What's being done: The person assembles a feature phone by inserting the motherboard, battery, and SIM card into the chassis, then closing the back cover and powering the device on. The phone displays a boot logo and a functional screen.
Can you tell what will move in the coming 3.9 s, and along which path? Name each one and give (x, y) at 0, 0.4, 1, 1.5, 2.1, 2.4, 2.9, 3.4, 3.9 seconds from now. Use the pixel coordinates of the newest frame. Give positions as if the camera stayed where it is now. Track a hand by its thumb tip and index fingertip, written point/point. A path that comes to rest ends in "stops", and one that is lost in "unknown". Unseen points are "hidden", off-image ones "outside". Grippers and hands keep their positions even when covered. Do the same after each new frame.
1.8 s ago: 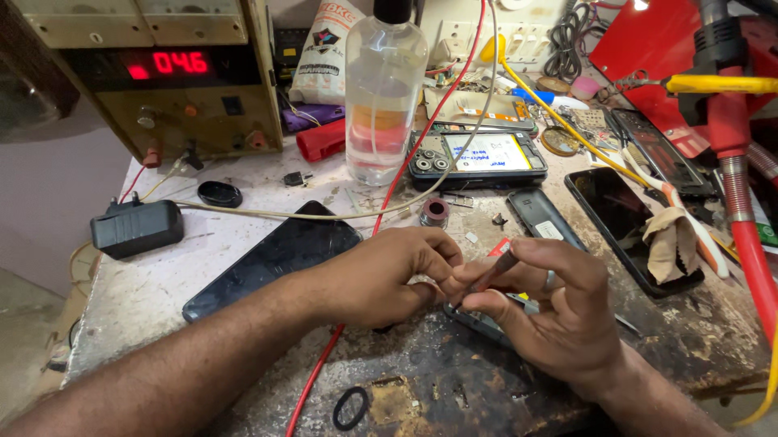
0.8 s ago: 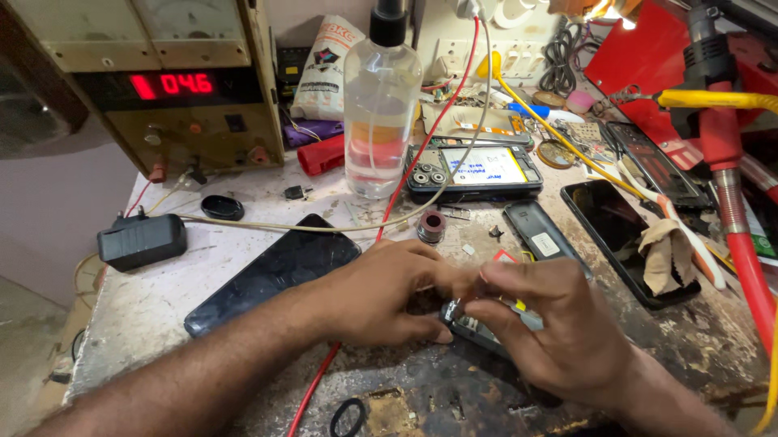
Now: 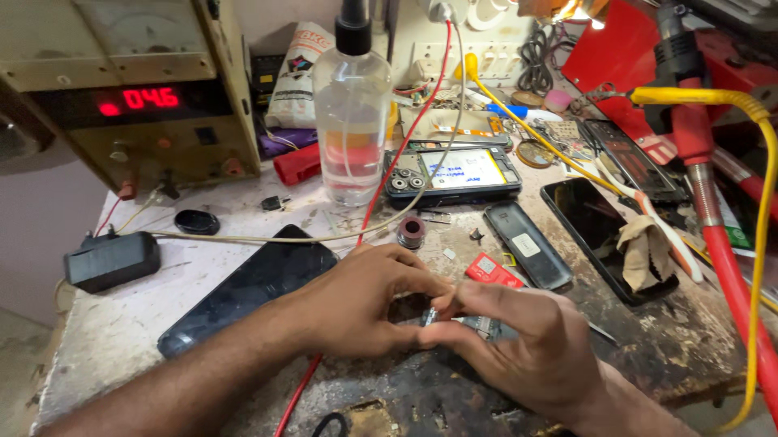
grey feature phone body: (477, 328) (457, 336) (463, 333) (463, 331) (487, 335) (446, 335) (423, 349) (423, 357) (435, 368)
copper-red precision screwdriver: (447, 308) (453, 307) (459, 310) (467, 312) (574, 210) (569, 215) (560, 225) stops
dark phone back cover with white sticker: (526, 245) (526, 245) (526, 245) (526, 245) (526, 245) (524, 239) (576, 217) stops
thin yellow micro-SIM adapter frame: (508, 260) (508, 260) (508, 260) (508, 260) (508, 260) (508, 260) (508, 260) (507, 257) (510, 301)
left hand: (433, 346)/(443, 307) (416, 344)/(446, 295) (417, 345)/(442, 298) (415, 344)/(439, 296) (439, 357)/(458, 290) (397, 340)/(411, 288) (382, 376)/(411, 304) (390, 399)/(412, 319) (449, 313)/(453, 299)
right hand: (433, 337)/(480, 295) (435, 342)/(464, 310) (423, 343)/(460, 318) (427, 335)/(455, 308) (548, 225)/(555, 197) (516, 262)/(532, 238) (561, 233)/(586, 212) (503, 259)/(515, 251) (512, 311)/(505, 292)

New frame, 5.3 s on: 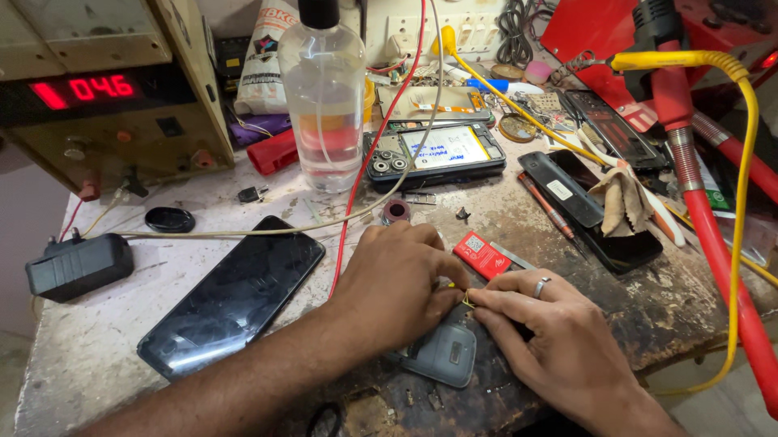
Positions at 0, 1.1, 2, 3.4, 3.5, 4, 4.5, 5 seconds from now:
small yellow SIM card: (451, 285) (465, 279) (465, 279) (465, 279) (465, 279) (462, 280) (462, 283) (493, 275)
left hand: (454, 302)/(461, 288) (447, 307)/(454, 298) (450, 309)/(451, 296) (443, 327)/(437, 325) (442, 327)/(436, 321) (440, 330)/(451, 324) (437, 331)/(456, 320) (442, 334)/(458, 318)
right hand: (486, 315)/(479, 292) (484, 314)/(489, 299) (477, 309)/(479, 290) (512, 327)/(486, 302) (507, 328)/(483, 300) (469, 280)/(463, 265) (470, 284)/(463, 267) (501, 273)/(484, 246)

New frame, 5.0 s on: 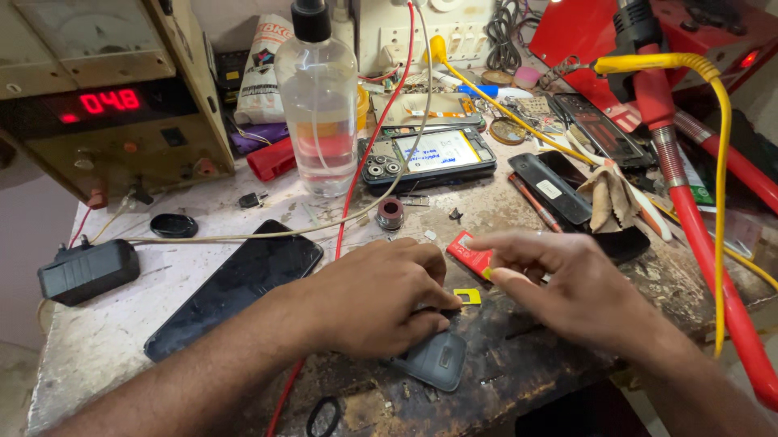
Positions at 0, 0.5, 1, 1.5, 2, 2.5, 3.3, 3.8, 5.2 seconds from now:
yellow full-size SIM adapter frame: (467, 296) (466, 294) (464, 296) (463, 297) (464, 296) (467, 293) (469, 302) (469, 303) (484, 275)
small yellow SIM card: (487, 273) (475, 293) (464, 291) (463, 294) (462, 294) (465, 294) (467, 302) (469, 302) (485, 275)
left hand: (439, 332)/(455, 316) (434, 322)/(450, 303) (435, 321)/(455, 303) (434, 322)/(453, 302) (440, 330)/(452, 306) (441, 330)/(451, 305) (438, 326)/(472, 300) (454, 317)/(434, 317) (472, 282)/(459, 275)
right hand: (496, 272)/(479, 247) (484, 297)/(480, 288) (479, 295)/(476, 284) (470, 293)/(473, 282) (474, 298)/(472, 284) (499, 319)/(467, 291) (506, 317)/(473, 303) (503, 332)/(477, 298) (490, 290)/(481, 277)

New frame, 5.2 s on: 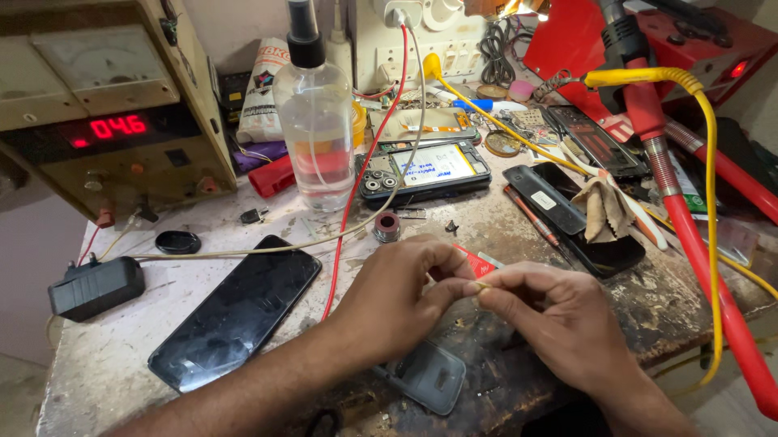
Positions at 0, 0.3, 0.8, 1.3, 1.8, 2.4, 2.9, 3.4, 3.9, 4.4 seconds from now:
grey feature phone body: (423, 375) (423, 375) (423, 375) (424, 345) (445, 342) (445, 342) (456, 338) stops
metal tweezers: (494, 261) (494, 261) (494, 261) (494, 261) (528, 274) (535, 289) (498, 274) (494, 279) (489, 275) (486, 288)
yellow full-size SIM adapter frame: (483, 285) (481, 259) (474, 250) (443, 230) (444, 264) (407, 388) (435, 374) (435, 380) stops
small yellow SIM card: (483, 285) (481, 259) (474, 250) (443, 230) (444, 264) (407, 388) (435, 374) (435, 380) stops
left hand: (471, 293)/(458, 286) (467, 266)/(462, 266) (459, 256)/(455, 263) (430, 230)/(424, 236) (432, 259)/(421, 263) (408, 387)/(413, 373) (426, 379)/(412, 366) (425, 389)/(416, 372) stops
right hand: (489, 301)/(480, 288) (486, 272)/(477, 269) (474, 260)/(467, 261) (448, 390)/(451, 331) (541, 273)/(549, 267) (522, 290)/(513, 256) (486, 291)/(495, 272) (477, 311)/(486, 287) (477, 305)/(484, 290) (475, 316)/(478, 299)

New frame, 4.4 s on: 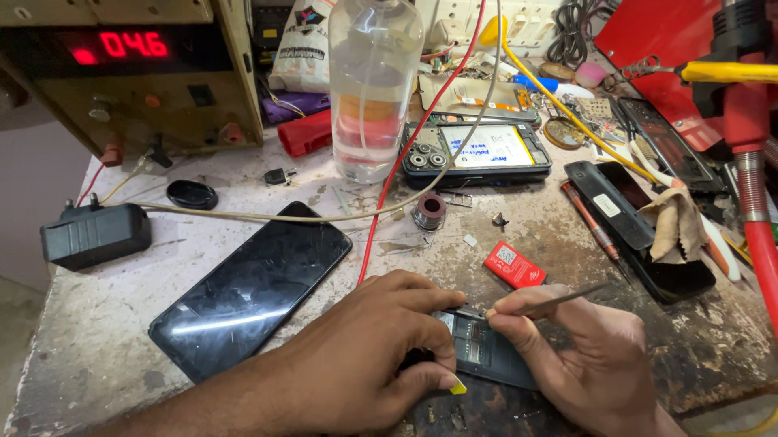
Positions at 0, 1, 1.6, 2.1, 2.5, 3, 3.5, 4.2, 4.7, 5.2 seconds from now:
metal tweezers: (547, 302) (530, 287) (513, 279) (519, 275) (505, 279) (504, 284) (514, 287) (545, 261) (537, 248) (553, 250)
yellow full-size SIM adapter frame: (457, 386) (459, 383) (461, 379) (460, 375) (461, 376) (459, 373) (459, 373) (454, 369) (467, 298) (490, 265)
small yellow SIM card: (457, 386) (459, 383) (461, 379) (460, 375) (461, 376) (459, 373) (459, 373) (454, 369) (467, 298) (490, 265)
left hand: (448, 394)/(437, 377) (448, 389)/(439, 368) (450, 386)/(441, 365) (451, 383)/(440, 362) (451, 383)/(442, 362) (449, 379)/(440, 359) (448, 378)/(438, 359) (444, 373)/(437, 357) (453, 296)/(446, 297) (476, 271)/(467, 277)
right hand: (502, 318)/(508, 301) (497, 310)/(500, 289) (487, 307)/(489, 289) (493, 297)/(496, 283) (489, 303)/(490, 288) (482, 307)/(491, 295) (491, 306)/(500, 301) (515, 274)/(510, 256) (539, 265)/(537, 248) (494, 277)/(479, 280)

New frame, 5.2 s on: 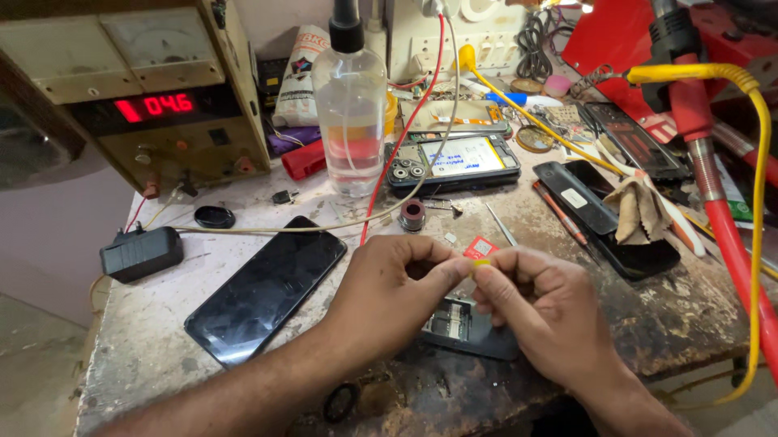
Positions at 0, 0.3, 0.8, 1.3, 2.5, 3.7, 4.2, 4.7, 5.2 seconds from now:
grey feature phone body: (464, 328) (464, 328) (472, 295) (460, 254) (474, 250) (471, 253) (474, 255) (490, 262) (496, 275)
yellow full-size SIM adapter frame: (479, 262) (490, 276) (539, 249) (528, 248) (472, 270) (469, 270) (470, 272) (475, 284) (484, 280)
small yellow SIM card: (479, 262) (490, 276) (539, 249) (528, 248) (472, 270) (469, 270) (470, 272) (475, 284) (486, 275)
left hand: (464, 268)/(458, 275) (486, 268)/(479, 280) (467, 334)/(469, 270) (420, 225)/(466, 224) (453, 258)/(476, 230) (450, 261)/(468, 230) (452, 264)/(472, 228) (471, 301)/(488, 234) (479, 318)/(495, 251)
right hand: (484, 274)/(473, 279) (501, 291)/(499, 263) (552, 267)/(553, 247) (539, 257)/(538, 244) (492, 297)/(482, 276) (487, 299)/(479, 278) (496, 304)/(478, 279) (481, 302)/(533, 217) (490, 294)/(533, 222)

